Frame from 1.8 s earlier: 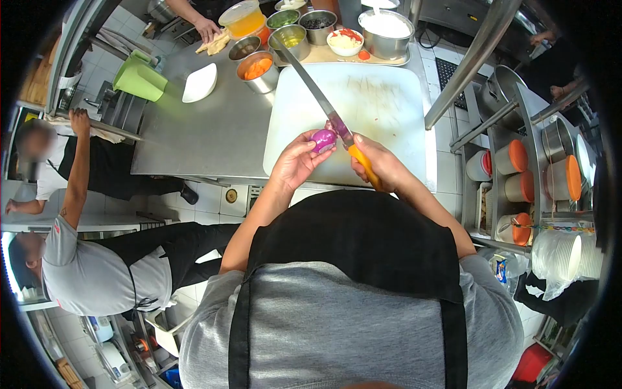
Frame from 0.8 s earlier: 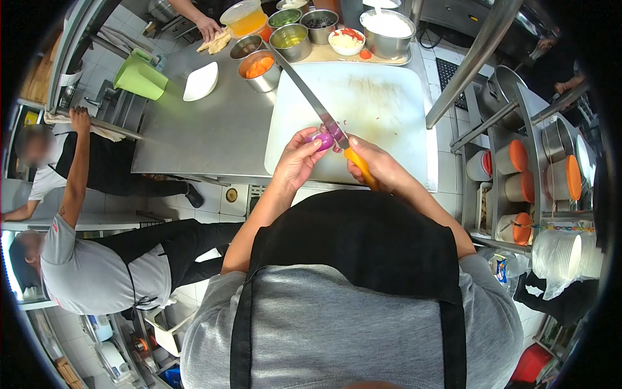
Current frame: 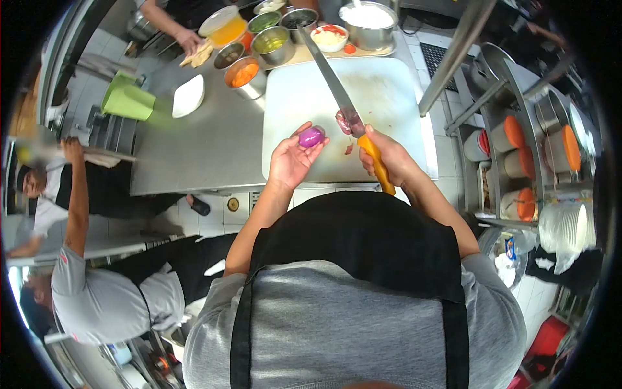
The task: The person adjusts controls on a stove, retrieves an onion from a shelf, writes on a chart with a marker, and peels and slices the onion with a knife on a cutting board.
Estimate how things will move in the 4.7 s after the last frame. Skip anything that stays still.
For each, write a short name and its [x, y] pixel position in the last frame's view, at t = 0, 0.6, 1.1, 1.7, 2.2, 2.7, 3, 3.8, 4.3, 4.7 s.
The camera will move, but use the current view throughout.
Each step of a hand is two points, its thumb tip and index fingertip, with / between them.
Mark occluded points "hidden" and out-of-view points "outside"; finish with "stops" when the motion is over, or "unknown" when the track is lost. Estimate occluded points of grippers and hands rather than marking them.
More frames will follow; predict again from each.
red onion: [311, 137] [391, 165] [522, 252] [523, 275] [535, 309] [540, 318] [538, 320] [537, 318] stops
long knife with orange handle: [348, 109] [521, 251] [533, 273] [538, 276] [545, 305] [540, 323] [541, 323] [543, 320] [545, 317] [544, 313]
onion peel scraps: [343, 122] [504, 253] hidden hidden hidden hidden hidden hidden hidden hidden
left hand: [298, 136]/[312, 124] [387, 162]/[392, 146] [522, 254]/[525, 241] [525, 271]/[528, 263] [537, 311]/[541, 298] [539, 323]/[543, 310] [537, 325]/[541, 313] [536, 321]/[540, 311] stops
right hand: [370, 125]/[366, 153] [519, 271]/[504, 278] [526, 291]/[531, 289] [531, 302]/[533, 292] [537, 327]/[546, 315] [534, 338]/[544, 325] [534, 338]/[543, 326] [538, 336]/[543, 323] [538, 334]/[542, 321] [540, 330]/[538, 318]

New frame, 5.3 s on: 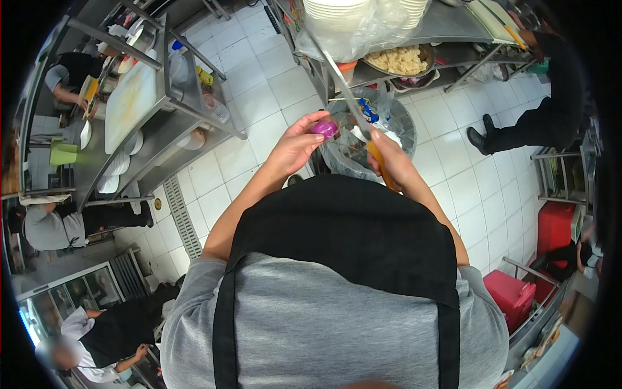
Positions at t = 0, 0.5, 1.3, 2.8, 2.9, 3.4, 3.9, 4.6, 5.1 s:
red onion: [326, 128] [336, 134] [340, 130] [350, 118] [349, 119] [348, 121] [346, 130] [348, 133] [345, 127]
long knife with orange handle: [354, 109] [352, 120] [382, 101] [359, 89] [358, 90] [359, 91] [366, 104] [366, 106] [359, 103]
left hand: [321, 137]/[328, 114] [335, 140]/[342, 120] [337, 130]/[341, 118] [351, 109]/[352, 107] [351, 110]/[351, 107] [349, 114]/[350, 111] [345, 131]/[351, 119] [348, 135]/[352, 121] [340, 128]/[348, 109]
right hand: [373, 132]/[362, 125] [371, 138]/[357, 132] [402, 131]/[393, 126] [387, 122]/[368, 123] [386, 123]/[367, 124] [383, 123]/[366, 122] [385, 126]/[371, 135] [387, 132]/[373, 127] [381, 128]/[371, 146]

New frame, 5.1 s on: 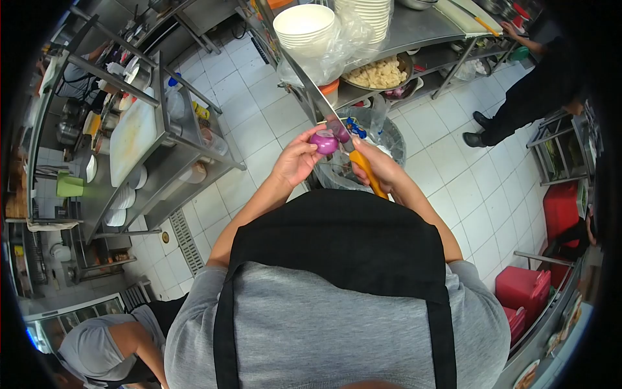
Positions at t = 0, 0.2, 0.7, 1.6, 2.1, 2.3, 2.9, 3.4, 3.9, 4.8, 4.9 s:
red onion: [324, 143] [326, 144] [326, 140] [329, 140] [328, 142] [326, 139] [302, 155] [298, 147] [294, 138] [311, 144] [316, 144]
long knife with orange handle: [332, 120] [332, 119] [343, 115] [331, 123] [352, 119] [344, 117] [194, 87] [172, 145] [296, 122] [315, 125] [321, 125]
left hand: [318, 145]/[325, 126] [326, 144]/[327, 131] [332, 146]/[332, 131] [342, 149]/[320, 131] [336, 147]/[321, 134] [330, 142]/[318, 132] [311, 162]/[309, 153] [304, 162]/[304, 150] [300, 139]/[293, 129] [314, 144]/[313, 138] [313, 142]/[314, 138]
right hand: [355, 139]/[350, 157] [353, 135]/[344, 146] [360, 129]/[351, 130] [356, 142]/[345, 136] [365, 133]/[352, 144] [366, 137]/[358, 154] [278, 103]/[215, 73] [231, 160]/[186, 129] [313, 127]/[308, 131] [332, 135]/[325, 138] [334, 133]/[328, 136]

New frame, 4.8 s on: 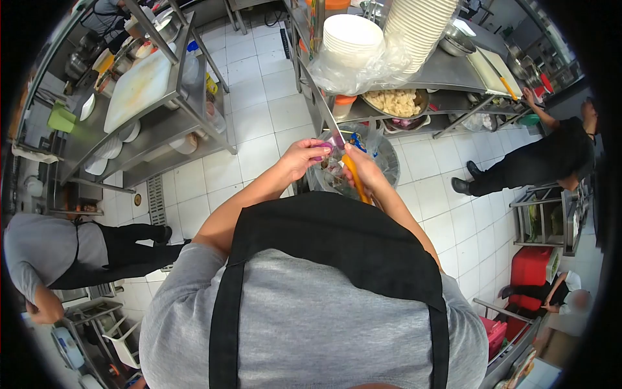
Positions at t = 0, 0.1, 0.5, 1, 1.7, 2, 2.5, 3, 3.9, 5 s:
red onion: [323, 148] [328, 149] [326, 142] [338, 138] [336, 135] [339, 138] [331, 146] [321, 146] [171, 137] [103, 132]
long knife with orange handle: [334, 131] [339, 133] [343, 130] [349, 125] [347, 115] [349, 118] [358, 124] [356, 122] [241, 99] [149, 57]
left hand: [327, 148]/[325, 142] [327, 146]/[326, 143] [332, 138]/[328, 138] [345, 141]/[335, 134] [347, 142]/[331, 128] [343, 143]/[335, 133] [331, 142]/[332, 137] [317, 142]/[322, 137] [163, 137]/[165, 134] [105, 128]/[101, 131]
right hand: [348, 145]/[338, 146] [350, 144]/[341, 145] [354, 142]/[343, 139] [363, 142]/[349, 143] [362, 140]/[348, 137] [362, 142]/[352, 136] [367, 143]/[356, 146] [367, 142]/[365, 133] [250, 125]/[251, 111] [159, 67]/[153, 58]

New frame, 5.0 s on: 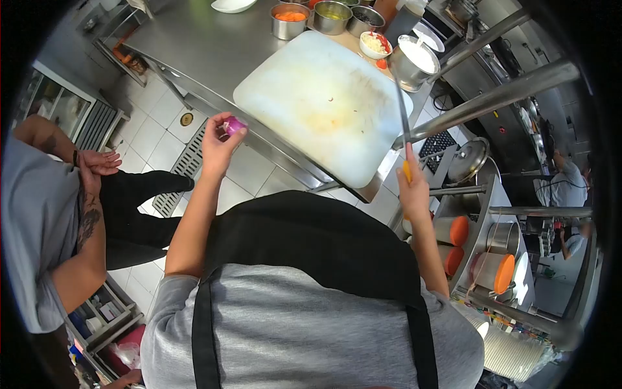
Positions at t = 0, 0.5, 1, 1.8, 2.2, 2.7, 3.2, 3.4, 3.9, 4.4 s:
red onion: [233, 126] [236, 87] [250, 76] [256, 76] [262, 72] [263, 75] [305, 87] stops
long knife with orange handle: [404, 131] [334, 137] [370, 157] [359, 178] [380, 276] [350, 178] [388, 187] [351, 122] [325, 122] [317, 113]
left hand: [245, 130]/[231, 115] [246, 92]/[235, 76] [256, 82]/[250, 66] [260, 80]/[256, 64] [268, 77]/[265, 62] [269, 79]/[266, 64] [308, 98]/[311, 81] [308, 96]/[312, 81] stops
right hand: [398, 172]/[408, 147] [351, 168]/[352, 154] [366, 193]/[371, 183] [359, 214]/[363, 199] [375, 305]/[380, 295] [333, 221]/[349, 210] [359, 239]/[386, 215] [347, 175]/[365, 141] [331, 179]/[341, 136] [320, 153]/[329, 120]

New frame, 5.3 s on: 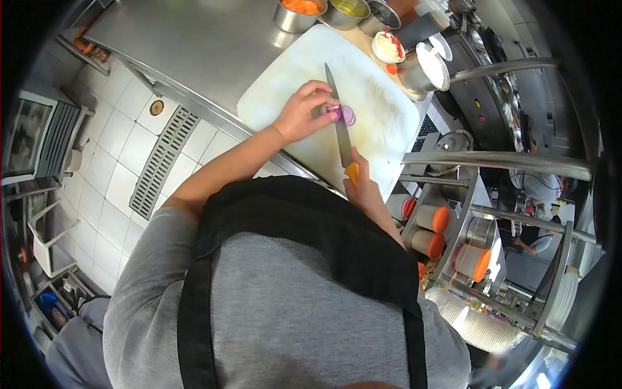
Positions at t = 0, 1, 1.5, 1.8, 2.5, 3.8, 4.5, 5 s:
long knife with orange handle: [344, 139] [352, 140] [341, 137] [353, 141] [355, 132] [346, 134] [350, 146] [335, 135]
right hand: [347, 182]/[357, 150] [359, 195]/[370, 157] [346, 182]/[356, 149] [362, 197]/[372, 160] [362, 187]/[372, 149] [353, 182]/[360, 148] [358, 204]/[367, 165] [341, 179]/[347, 146]

